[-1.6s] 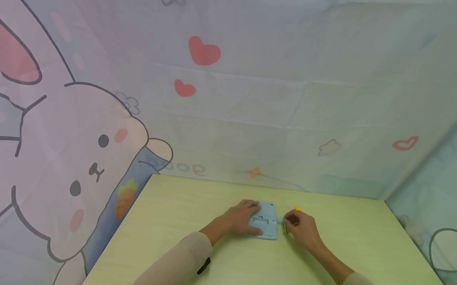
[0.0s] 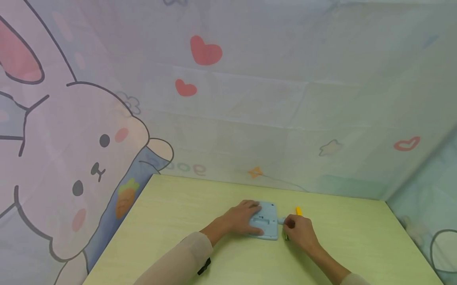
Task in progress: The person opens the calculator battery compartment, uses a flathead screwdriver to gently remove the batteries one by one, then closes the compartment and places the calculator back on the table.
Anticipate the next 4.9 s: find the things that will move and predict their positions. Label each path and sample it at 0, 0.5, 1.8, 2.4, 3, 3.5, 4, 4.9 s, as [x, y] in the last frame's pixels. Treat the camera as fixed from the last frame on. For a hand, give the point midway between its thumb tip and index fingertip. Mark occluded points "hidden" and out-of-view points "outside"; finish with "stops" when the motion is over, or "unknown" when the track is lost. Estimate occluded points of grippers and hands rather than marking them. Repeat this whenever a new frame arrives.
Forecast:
right hand: [280, 222] [280, 219] [280, 211] [278, 211] [281, 211] [282, 212] stops

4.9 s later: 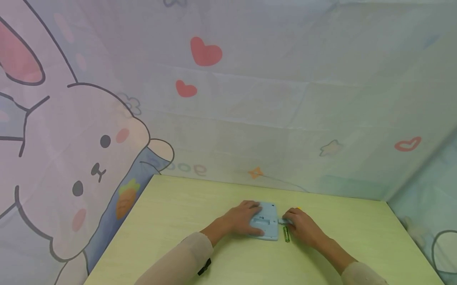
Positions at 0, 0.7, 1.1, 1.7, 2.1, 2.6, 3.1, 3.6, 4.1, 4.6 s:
light blue battery cover: [284, 222] [284, 222] [283, 219] [281, 216] [278, 215] [275, 215] [271, 216] [267, 217] [263, 218] [261, 219]
right hand: [280, 217] [279, 217] [279, 215] [278, 211] [275, 212] [272, 212] [268, 213] [264, 213] [260, 214] [257, 215]

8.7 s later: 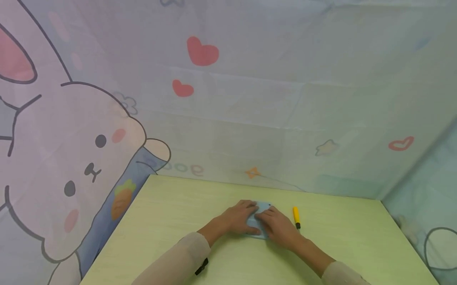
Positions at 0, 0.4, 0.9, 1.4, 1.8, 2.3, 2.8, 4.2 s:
light blue calculator: [258, 220] [258, 220] [258, 220] [258, 220] [257, 219] [258, 219] [257, 219] [259, 205]
light blue battery cover: [256, 220] [256, 220] [258, 220] [258, 220] [257, 219] [258, 220] [257, 220] [259, 209]
left hand: [257, 214] [256, 214] [252, 208] [242, 202] [241, 204] [243, 211] [245, 211] [243, 191]
right hand: [255, 216] [256, 215] [262, 211] [266, 209] [267, 210] [267, 209] [267, 210] [271, 197]

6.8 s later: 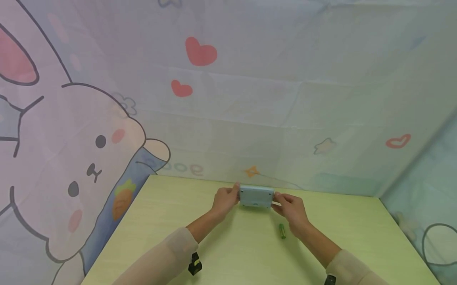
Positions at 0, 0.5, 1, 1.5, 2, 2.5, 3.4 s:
light blue calculator: [256, 196] [258, 196] [256, 200] [255, 206] [254, 208] [253, 212] [250, 218]
left hand: [237, 186] [240, 190] [237, 192] [236, 195] [238, 194] [238, 198] [235, 203]
right hand: [270, 192] [271, 192] [271, 196] [269, 205] [268, 205] [265, 209] [262, 214]

